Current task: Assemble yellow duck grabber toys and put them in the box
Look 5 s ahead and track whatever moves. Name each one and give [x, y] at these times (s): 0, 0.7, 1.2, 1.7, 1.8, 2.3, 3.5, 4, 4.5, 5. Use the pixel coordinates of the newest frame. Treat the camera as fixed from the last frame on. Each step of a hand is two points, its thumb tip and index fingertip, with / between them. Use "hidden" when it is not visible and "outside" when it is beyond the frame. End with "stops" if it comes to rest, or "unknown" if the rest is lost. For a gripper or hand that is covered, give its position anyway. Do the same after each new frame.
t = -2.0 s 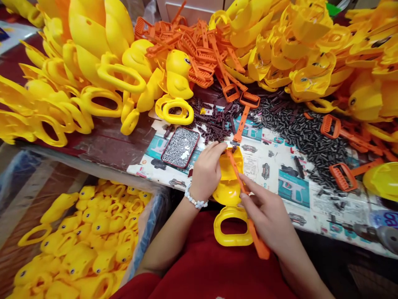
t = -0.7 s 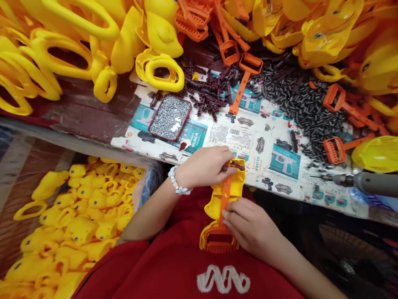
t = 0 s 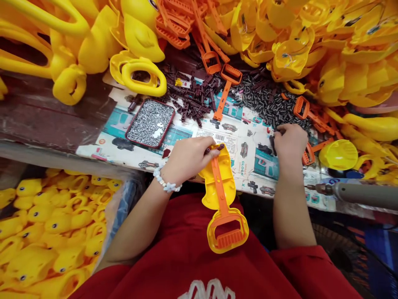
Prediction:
yellow duck shell half: [220, 189] [223, 193] [221, 194] [215, 188] [213, 186] [210, 189] [206, 178] [205, 152] [205, 146] [195, 146]
orange trigger lever: [223, 203] [228, 205] [229, 204] [225, 224] [225, 224] [221, 205] [197, 179] [194, 161] [207, 157] [190, 179]
matching yellow duck shell half: hidden hidden hidden hidden hidden hidden hidden [258, 161] [246, 164] [249, 169]
left hand: [216, 150]/[212, 149] [217, 149]/[211, 148] [210, 160]/[213, 149] [204, 168]/[208, 161] [204, 170]/[209, 162] [207, 177]/[210, 173] [165, 174]/[165, 176] [147, 166]/[169, 154] [170, 186]/[191, 172] [170, 197]/[190, 179]
right hand: [278, 133]/[276, 129] [221, 172]/[219, 173] [216, 165]/[214, 159] [211, 162]/[210, 158] [213, 162]/[208, 159] [211, 183]/[216, 156] outside [311, 130]/[279, 114] [251, 162]/[279, 137] [256, 163]/[279, 145]

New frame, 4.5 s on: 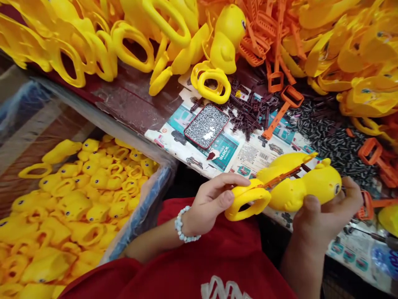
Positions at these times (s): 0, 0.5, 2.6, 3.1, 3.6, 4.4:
yellow duck shell half: [277, 169] [275, 168] [205, 130] [275, 268] [266, 273] [255, 264]
orange trigger lever: [277, 179] [261, 196] [212, 170] [264, 274] [249, 274] [225, 258]
matching yellow duck shell half: [292, 194] [296, 201] [175, 214] [240, 260] [231, 262] [216, 241]
left hand: [235, 195]/[247, 186] [239, 206]/[258, 196] unknown
right hand: [300, 194]/[346, 179] [311, 199]/[342, 188] [253, 208]/[254, 188] [299, 191]/[273, 197] [282, 194]/[268, 185] [308, 174]/[279, 188]

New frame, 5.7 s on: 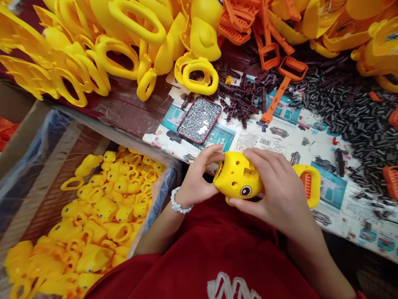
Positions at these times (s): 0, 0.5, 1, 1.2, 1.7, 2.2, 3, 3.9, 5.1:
matching yellow duck shell half: [248, 176] [245, 180] [244, 185] [244, 184] [244, 184] [247, 185] [247, 188] [245, 186] [248, 189]
left hand: [231, 185]/[224, 148] [229, 191]/[224, 156] [233, 207]/[227, 155] [232, 208]/[229, 158] [232, 207]/[229, 156] [235, 195]/[238, 165] [232, 204]/[234, 162] [231, 207]/[232, 161] [253, 209]/[235, 148]
right hand: [229, 194]/[244, 155] [229, 198]/[243, 159] [231, 200]/[243, 163] [230, 200]/[242, 162] [230, 201]/[241, 163] [234, 202]/[248, 163] [235, 207]/[247, 170] [232, 203]/[245, 166] [267, 176]/[263, 165]

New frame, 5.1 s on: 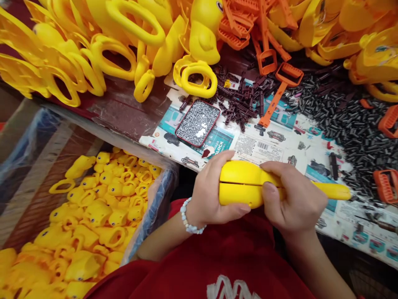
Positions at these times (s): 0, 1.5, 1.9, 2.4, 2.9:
yellow duck shell half: [249, 171] [247, 169] [256, 177] [253, 165] [252, 129]
matching yellow duck shell half: [248, 194] [247, 192] [253, 202] [248, 186] [225, 131]
left hand: [253, 216]/[235, 153] [248, 221]/[239, 158] [257, 244]/[243, 155] [243, 201]/[236, 158] [202, 145]/[231, 139]
right hand: [266, 182]/[262, 170] [275, 178]/[263, 168] [278, 181]/[266, 171] [270, 167]/[261, 164] [255, 192]/[259, 197]

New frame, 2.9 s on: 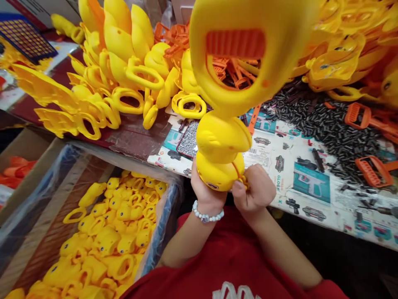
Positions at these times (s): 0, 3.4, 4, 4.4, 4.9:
yellow duck shell half: [235, 137] hidden hidden hidden [241, 164]
orange trigger lever: [235, 44] hidden [286, 172] [287, 174] hidden
matching yellow duck shell half: [215, 141] [250, 178] [243, 180] stops
left hand: [198, 155]/[221, 147] [249, 188]/[236, 158] [237, 202]/[238, 161] [234, 199]/[237, 158] [241, 202]/[234, 156]

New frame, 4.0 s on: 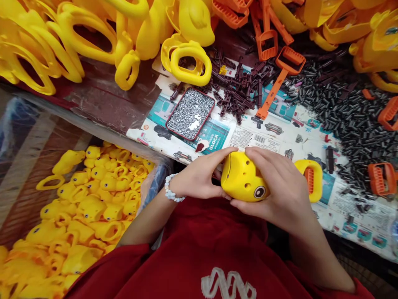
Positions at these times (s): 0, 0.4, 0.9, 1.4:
left hand: [235, 200]/[243, 152] [232, 198]/[243, 148] [244, 209]/[246, 149] [252, 202]/[240, 150]
right hand: [231, 195]/[245, 155] [228, 194]/[243, 155] [266, 173]/[263, 158] [270, 175]/[261, 157]

